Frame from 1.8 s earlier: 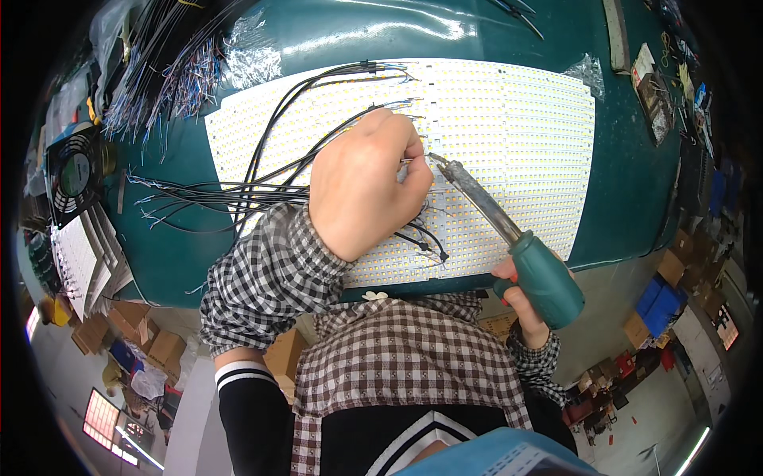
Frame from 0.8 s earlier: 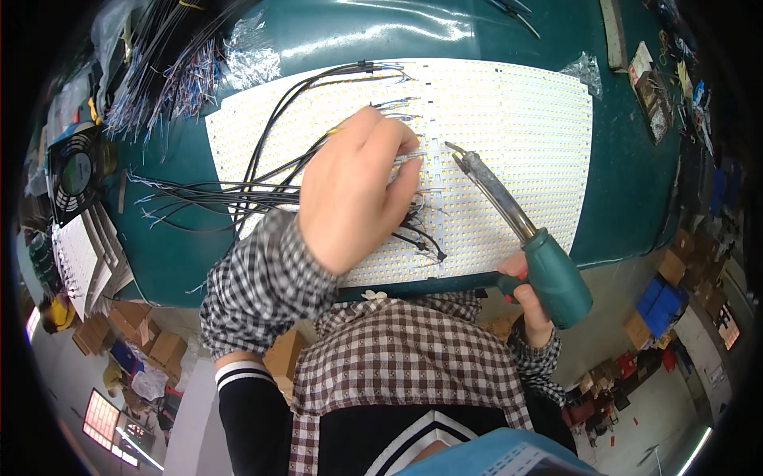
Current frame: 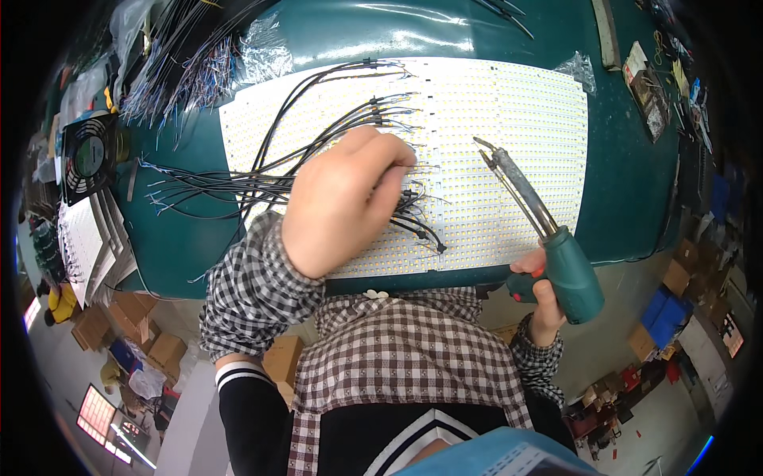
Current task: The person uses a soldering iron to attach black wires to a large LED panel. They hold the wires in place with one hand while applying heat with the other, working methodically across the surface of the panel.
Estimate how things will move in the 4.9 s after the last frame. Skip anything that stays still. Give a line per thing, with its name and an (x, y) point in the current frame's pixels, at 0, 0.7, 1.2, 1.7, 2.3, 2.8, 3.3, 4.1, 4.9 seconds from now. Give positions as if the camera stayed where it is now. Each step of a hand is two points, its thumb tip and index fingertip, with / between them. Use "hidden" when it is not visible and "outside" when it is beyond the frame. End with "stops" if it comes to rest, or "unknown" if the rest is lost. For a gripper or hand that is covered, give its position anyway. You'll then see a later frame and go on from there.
green soldering gun: (558, 245) (555, 246) (549, 249) (528, 251) (523, 248) (536, 247) (554, 240) stops
black two-core cable: (272, 186) (279, 185) (283, 181) stops
black two-core cable: hidden hidden hidden hidden (286, 186) (286, 186) (277, 198) (276, 201) (275, 190)
left hand: (394, 172)/(403, 159) (411, 165)/(411, 159) (416, 168)/(414, 164) (417, 164)/(415, 161) (416, 162)/(414, 157) (415, 164)/(413, 154) (393, 211)/(389, 185) (384, 185)/(389, 177) (392, 165)/(389, 158)
right hand: (533, 288)/(534, 240) (531, 286)/(534, 238) (511, 294)/(525, 249) (493, 294)/(509, 257) (491, 290)/(509, 248) (499, 290)/(515, 249) (531, 285)/(531, 237) (531, 281)/(529, 228) (531, 278)/(528, 225)

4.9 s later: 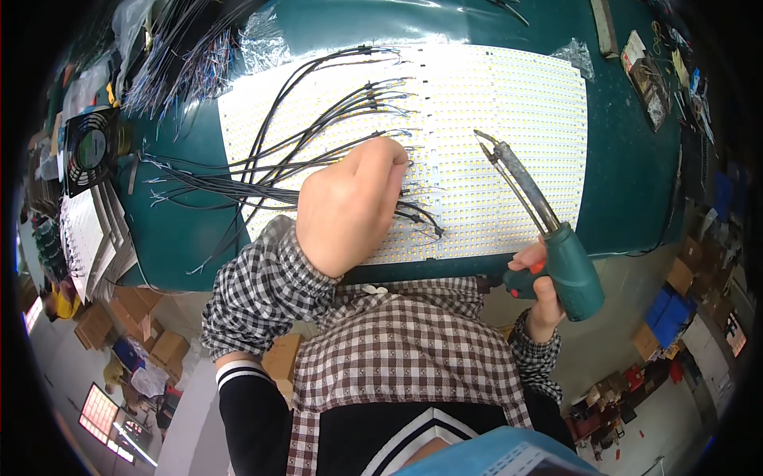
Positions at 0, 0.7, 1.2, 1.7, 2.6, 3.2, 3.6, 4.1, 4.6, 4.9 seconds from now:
green soldering gun: (560, 239) (564, 239) (562, 243) (540, 252) (526, 249) (541, 248) (558, 242) stops
black two-core cable: (279, 193) (283, 186) (286, 183) (289, 183) (288, 180) (290, 181) (279, 171) stops
left hand: (397, 169)/(394, 162) (405, 166)/(406, 160) (411, 168)/(408, 161) (415, 169)/(412, 163) (412, 163)/(410, 161) (412, 164)/(412, 159) (383, 205)/(388, 190) (413, 183)/(416, 170) (410, 175)/(410, 171) (403, 173)/(403, 169)
right hand: (535, 283)/(533, 229) (540, 280)/(537, 229) (541, 286)/(535, 236) (508, 297)/(516, 257) (492, 291)/(509, 249) (503, 291)/(517, 253) (532, 286)/(533, 235) (537, 290)/(538, 232) (545, 291)/(537, 242) (543, 288)/(532, 244)

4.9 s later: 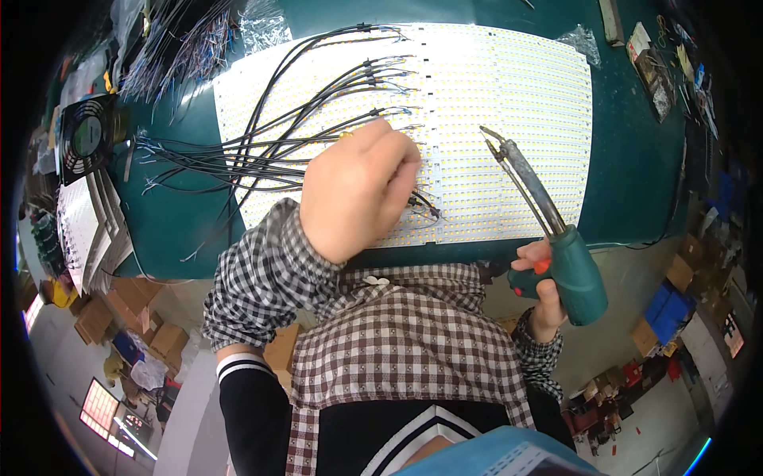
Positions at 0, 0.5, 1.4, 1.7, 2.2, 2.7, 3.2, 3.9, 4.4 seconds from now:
green soldering gun: (565, 242) (559, 252) (531, 253) (527, 252) (522, 249) (541, 247) (562, 239) stops
black two-core cable: (281, 171) (284, 171) (284, 169) (285, 169) (285, 168) (284, 166) (288, 139) stops
black two-core cable: hidden hidden hidden hidden hidden (285, 172) (282, 177) (281, 192) (282, 185)
left hand: (406, 165)/(406, 161) (413, 163)/(409, 161) (411, 158)/(409, 156) (413, 159)/(411, 157) (411, 158)/(409, 156) (409, 159)/(410, 153) (395, 205)/(395, 185) (403, 189)/(412, 178) (411, 176)/(412, 172)
right hand: (546, 284)/(534, 239) (523, 296)/(535, 245) (499, 295)/(509, 262) (493, 294)/(513, 245) (490, 291)/(512, 242) (505, 289)/(519, 245) (536, 284)/(538, 230) stops

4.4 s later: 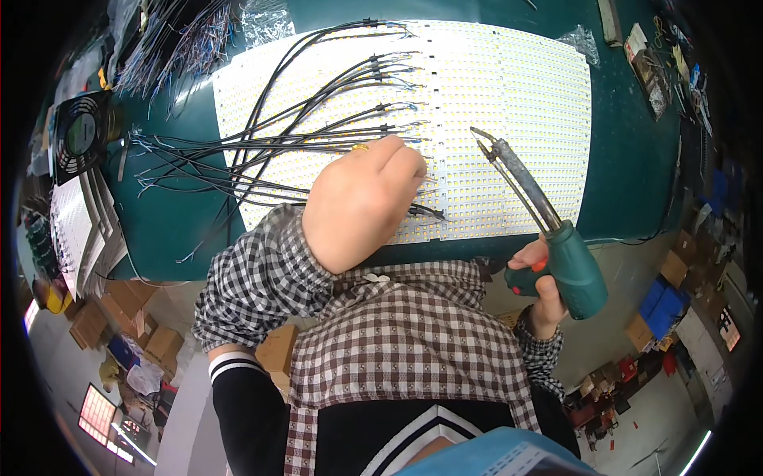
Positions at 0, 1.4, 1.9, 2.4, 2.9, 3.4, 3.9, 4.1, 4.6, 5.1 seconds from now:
green soldering gun: (563, 237) (530, 257) (523, 254) (534, 256) (550, 251) (557, 244) (561, 243) (561, 244) (564, 245) (561, 253)
black two-core cable: (283, 187) (288, 183) (290, 183) (289, 183) (288, 158) stops
black two-core cable: (281, 195) (281, 195) (281, 195) (281, 195) (281, 195) (288, 181) (289, 180) (290, 179) (288, 203) (292, 195)
left hand: (411, 177)/(413, 174) (414, 170)/(413, 169) (416, 169)/(415, 168) (417, 170)/(414, 169) (393, 206)/(397, 190) (404, 235)/(423, 215) (401, 223)/(420, 204) (404, 244)/(411, 232) (409, 205)/(421, 195) (417, 184)/(419, 179)
right hand: (539, 283)/(535, 226) (502, 298)/(510, 261) (494, 294)/(511, 249) (501, 296)/(514, 253) (524, 291)/(525, 248) (536, 289)/(533, 237) (539, 288)/(535, 237) (538, 287)/(533, 237) (542, 289)/(535, 240) (541, 294)/(531, 246)

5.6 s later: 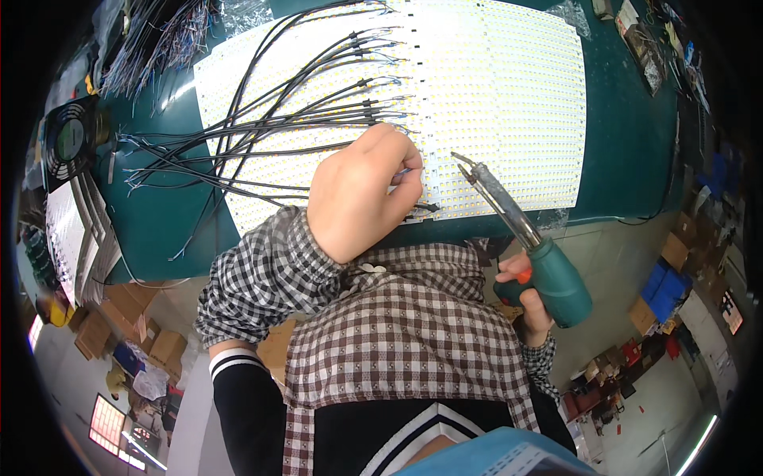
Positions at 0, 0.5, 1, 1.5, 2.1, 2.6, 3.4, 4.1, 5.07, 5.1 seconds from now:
green soldering gun: (544, 253) (525, 256) (519, 253) (529, 253) (550, 244) (561, 228) (591, 196) (583, 229) (528, 261) (526, 262)
black two-core cable: (279, 187) (280, 186) (280, 187) (280, 185) (274, 158) stops
black two-core cable: (278, 196) (278, 196) (278, 196) (278, 196) (273, 200) (274, 203) (244, 201) (271, 171) (279, 165) (279, 165)
left hand: (408, 171)/(408, 168) (409, 169)/(407, 168) (408, 170)/(406, 168) (408, 170)/(408, 167) (388, 225)/(402, 213) (399, 209)/(401, 197) (429, 199)/(420, 192) (404, 191)/(403, 184) (401, 181)/(399, 180) (401, 181)/(399, 180)
right hand: (517, 296)/(517, 253) (496, 296)/(507, 250) (491, 293)/(508, 246) (500, 295)/(510, 252) (521, 285)/(523, 246) (543, 273)/(533, 225) (580, 237)/(571, 196) (566, 280)/(553, 221) (501, 304)/(507, 266) (499, 304)/(506, 267)

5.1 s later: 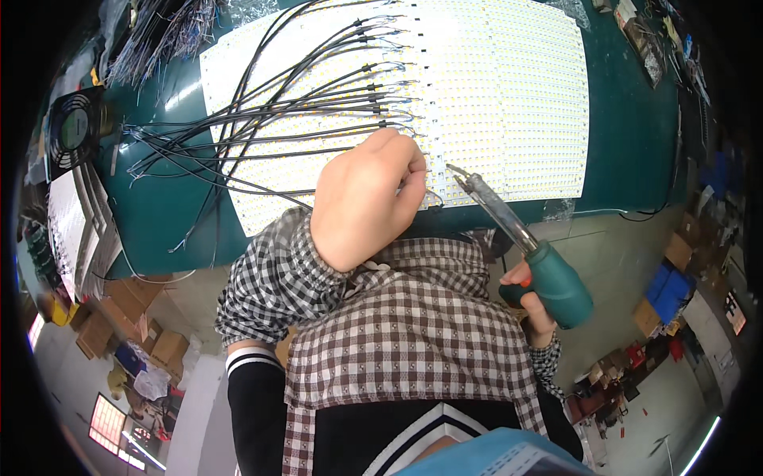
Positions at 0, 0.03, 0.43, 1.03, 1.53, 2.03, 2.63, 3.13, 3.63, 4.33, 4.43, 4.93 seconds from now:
green soldering gun: (540, 255) (538, 256) (526, 256) (520, 255) (530, 253) (560, 241) (566, 240) (569, 239) (571, 241) (561, 249) (561, 250) (549, 257)
black two-core cable: (284, 155) (284, 155) (285, 154) (285, 153) (286, 152) (290, 187) stops
black two-core cable: (283, 195) (283, 195) (283, 195) (283, 195) (283, 195) (296, 200) (286, 202) (286, 216) (284, 206) stops
left hand: (411, 173)/(409, 171) (411, 173)/(409, 171) (411, 170)/(410, 169) (412, 170)/(410, 168) (410, 169)/(410, 168) (417, 222)/(420, 208) (405, 209)/(401, 199) (406, 202)/(410, 196) (409, 184)/(406, 181) stops
right hand: (514, 299)/(519, 260) (511, 300)/(517, 261) (497, 297)/(514, 251) (493, 294)/(511, 248) (503, 291)/(509, 261) (541, 282)/(531, 240) (545, 282)/(535, 237) (548, 281)/(540, 227) (550, 283)/(542, 231) (542, 287)/(530, 243) (542, 289)/(529, 246) (530, 298)/(524, 254)

